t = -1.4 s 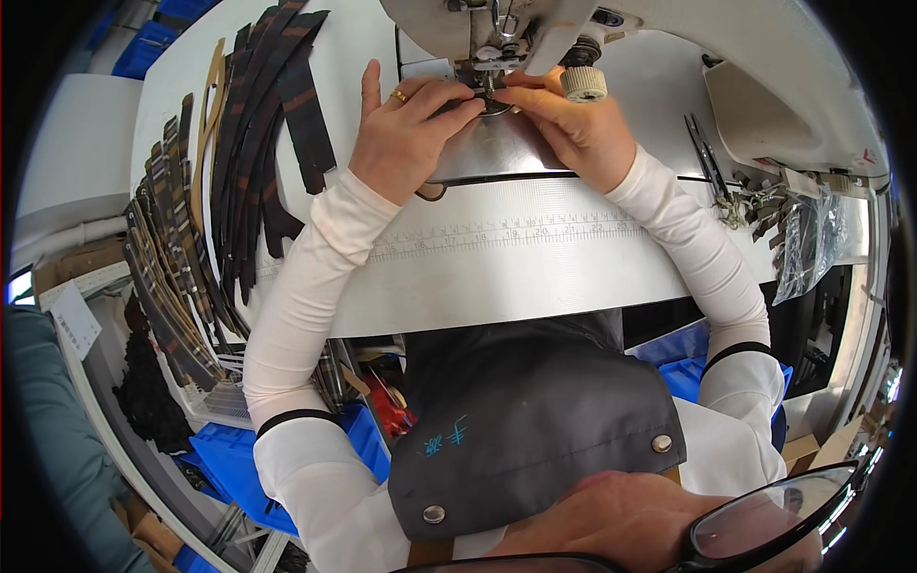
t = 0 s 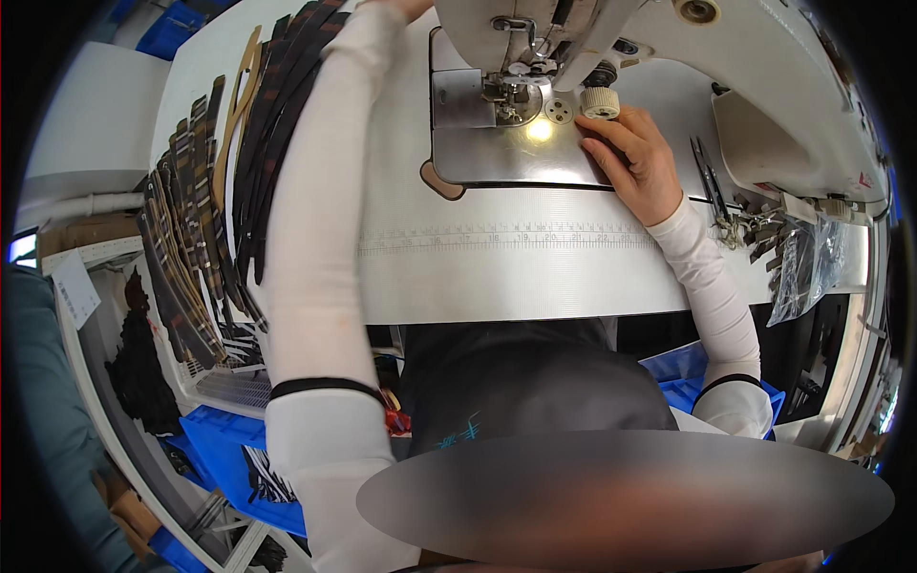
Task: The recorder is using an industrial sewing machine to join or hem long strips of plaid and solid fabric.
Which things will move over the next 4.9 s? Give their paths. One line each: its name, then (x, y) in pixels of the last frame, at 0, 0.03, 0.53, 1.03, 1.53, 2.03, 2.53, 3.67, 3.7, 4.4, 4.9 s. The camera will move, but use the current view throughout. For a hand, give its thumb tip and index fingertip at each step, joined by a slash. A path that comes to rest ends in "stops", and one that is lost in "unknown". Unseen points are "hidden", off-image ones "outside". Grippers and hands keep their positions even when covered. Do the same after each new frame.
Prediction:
zipper with plaid fabric strip: hidden hidden (360, 48) (502, 238) (542, 246) (567, 237) (562, 235) (580, 239) (580, 238) (588, 231) (537, 217)
tan fabric strip: hidden hidden hidden (229, 137) (236, 156) (435, 270) (467, 248) (507, 232) (509, 230) (513, 218) (503, 221)
left hand: outside outside (330, 56)/(317, 39) (327, 197)/(328, 183) (315, 157)/(326, 133) (425, 268)/(447, 234) (489, 195)/(516, 149) (495, 180)/(513, 137) (499, 172)/(518, 129) (511, 163)/(517, 124) (492, 151)/(503, 126)
right hand: (592, 146)/(586, 123) (593, 144)/(587, 122) (556, 192)/(550, 138) (559, 214)/(530, 189) (582, 217)/(558, 186) (598, 192)/(568, 157) (602, 187)/(580, 142) (608, 181)/(579, 155) (611, 178)/(580, 153) (610, 175)/(594, 146) (558, 158)/(540, 133)

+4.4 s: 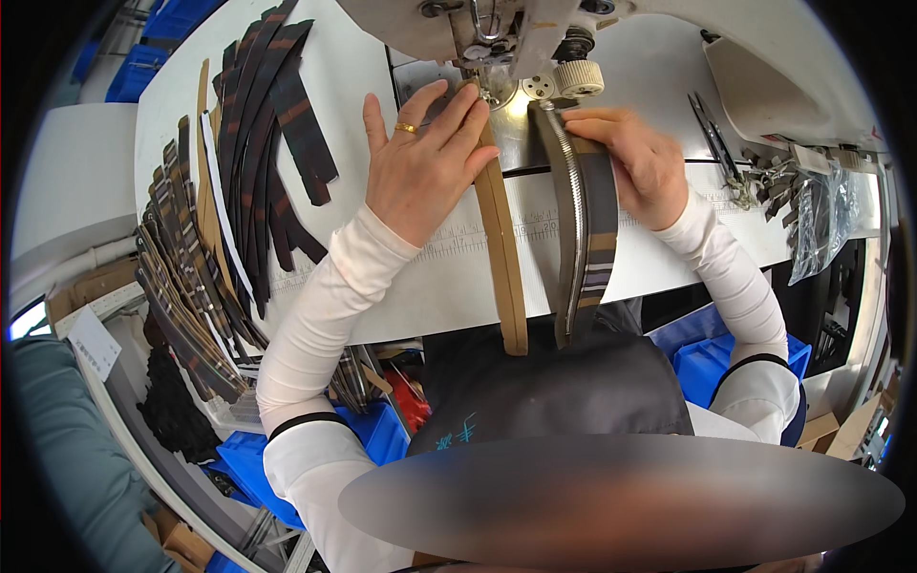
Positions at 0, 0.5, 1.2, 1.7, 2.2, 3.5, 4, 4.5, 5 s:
zipper with plaid fabric strip: (585, 218) (526, 210) (525, 211) (527, 213) (521, 218) (512, 228) stops
tan fabric strip: (497, 222) (487, 227) (487, 225) (488, 228) (484, 225) (474, 242) stops
dark plaid fabric strip: hidden hidden hidden hidden hidden hidden (258, 119) (379, 252) (408, 310)
left hand: (487, 154)/(484, 110) (464, 145)/(469, 116) (463, 132)/(469, 103) (462, 131)/(478, 104) (462, 132)/(480, 103) (246, 56)/(239, 56) (266, 70)/(267, 63) (368, 272)/(371, 273) (389, 340)/(408, 285)
right hand: (599, 149)/(575, 121) (537, 140)/(510, 118) (539, 140)/(510, 114) (530, 138)/(507, 113) (532, 143)/(513, 116) (510, 165)/(491, 121) (505, 161)/(494, 119) (505, 156)/(488, 114) (506, 160)/(486, 118)

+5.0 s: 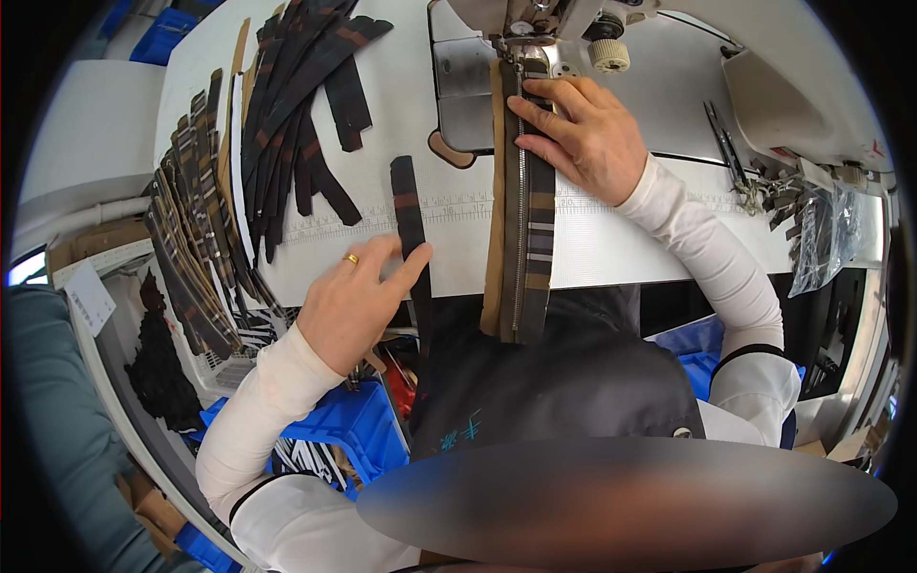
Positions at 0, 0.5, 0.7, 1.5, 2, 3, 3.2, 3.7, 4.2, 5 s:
tan fabric strip: (497, 201) (496, 195) (499, 193) (498, 273) (500, 244) (500, 267) hidden hidden hidden hidden
dark plaid fabric strip: (417, 272) (412, 271) (443, 231) (492, 199) (479, 198) (487, 201) (495, 203) (499, 200) (506, 196) (509, 195)
left hand: (394, 302)/(421, 246) (433, 260)/(428, 196) (435, 176)/(462, 134) (486, 107)/(503, 86) (475, 103)/(501, 84) (478, 107)/(501, 80) (490, 121)/(510, 84) (488, 126)/(513, 86) (501, 127)/(516, 87) (498, 125)/(516, 85)
right hand: (528, 138)/(514, 97) (523, 143)/(515, 101) (526, 143)/(520, 103) (526, 150)/(523, 109) (519, 151)/(521, 109) (518, 152)/(520, 110) (524, 151)/(523, 105) (530, 135)/(540, 81) (550, 75)/(552, 50) (563, 65)/(562, 51)

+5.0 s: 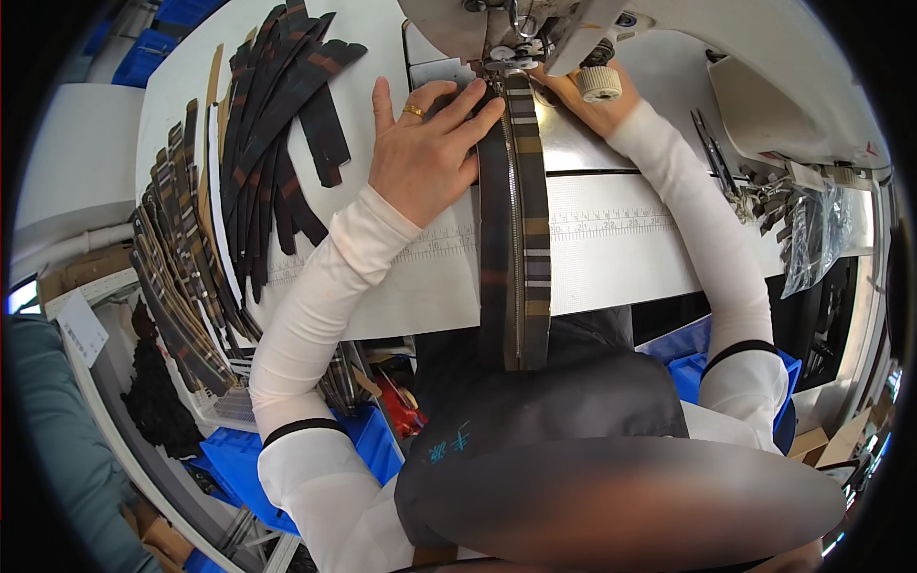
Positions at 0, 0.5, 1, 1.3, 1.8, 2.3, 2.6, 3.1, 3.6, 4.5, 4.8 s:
zipper with plaid fabric strip: (529, 221) (527, 221) (537, 221) (537, 221) (532, 221) (533, 219) (533, 212) (531, 201) (531, 199) (529, 192) (527, 188)
tan fabric strip: hidden hidden (507, 303) (522, 294) (515, 296) (516, 294) (517, 288) (514, 281) (513, 286) (510, 294) (507, 297)
dark plaid fabric strip: (494, 222) (492, 221) (492, 222) (503, 222) (498, 222) (499, 220) (498, 213) (495, 202) (495, 200) (494, 193) (492, 189)
left hand: (480, 149)/(496, 107) (460, 145)/(485, 132) (468, 157)/(495, 131) (473, 168)/(497, 132) (469, 159)/(497, 131) (491, 171)/(499, 127) (489, 167)/(498, 123) (474, 151)/(496, 109) (478, 149)/(494, 106) (477, 144)/(493, 100) (476, 137)/(492, 96)
right hand: (544, 81)/(543, 66) (555, 112)/(548, 79) (526, 141)/(516, 96) (521, 147)/(514, 96) (521, 145)/(516, 95) (521, 147)/(514, 95) (520, 138)/(513, 87) (521, 123)/(513, 74) (537, 128)/(500, 82) (537, 64)/(523, 75) (536, 69)/(524, 80)

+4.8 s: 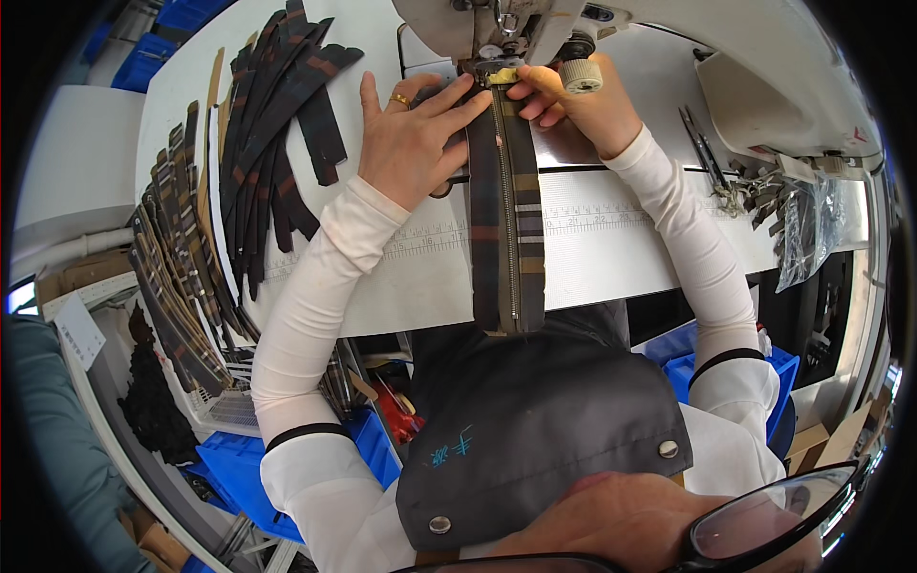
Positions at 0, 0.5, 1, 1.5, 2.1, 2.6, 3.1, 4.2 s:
tan fabric strip: (502, 294) (496, 329) (486, 293) (498, 314) (510, 242) (513, 246) (513, 247) hidden
left hand: (470, 137)/(485, 97) (462, 137)/(483, 117) (472, 214)/(499, 193) (477, 293)/(495, 272) (484, 297)/(498, 284) (483, 299)/(500, 284) (489, 297)/(503, 285) (487, 312)/(507, 290)
right hand: (528, 69)/(516, 81) (518, 63)/(512, 76) (552, 109)/(542, 109) (537, 306)/(523, 291) (534, 317)/(518, 298) (545, 307)/(533, 297) (544, 313)/(526, 297) (545, 286)/(529, 251)

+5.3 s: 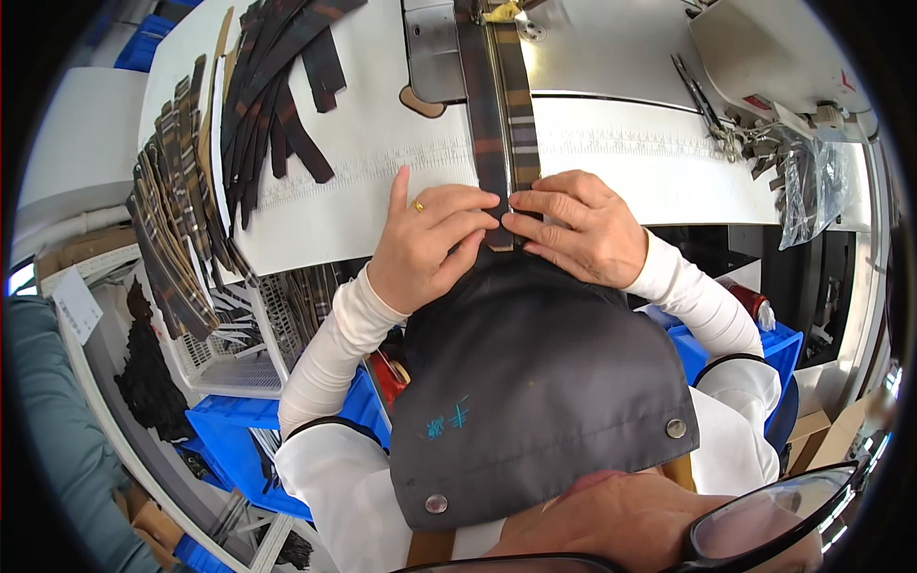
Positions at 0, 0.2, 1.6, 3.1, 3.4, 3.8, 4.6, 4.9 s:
zipper with plaid fabric strip: (516, 103) (516, 102) (512, 92) (505, 35) (505, 30) (502, 31) stops
dark plaid fabric strip: (484, 106) (482, 105) (481, 94) (476, 43) (474, 35) (472, 33) stops
left hand: (472, 237)/(484, 226) (483, 168)/(488, 130) (467, 82)/(466, 46) (467, 82)/(472, 52) (470, 82)/(473, 51) (466, 80)/(467, 47) (462, 71)/(472, 44) (463, 62)/(468, 36)
right hand: (539, 247)/(512, 216) (537, 251)/(511, 219) (544, 236)/(515, 208) (541, 156)/(508, 128) (535, 135)/(505, 108) (531, 110)/(498, 84) (513, 69)/(488, 46) (518, 58)/(495, 37)

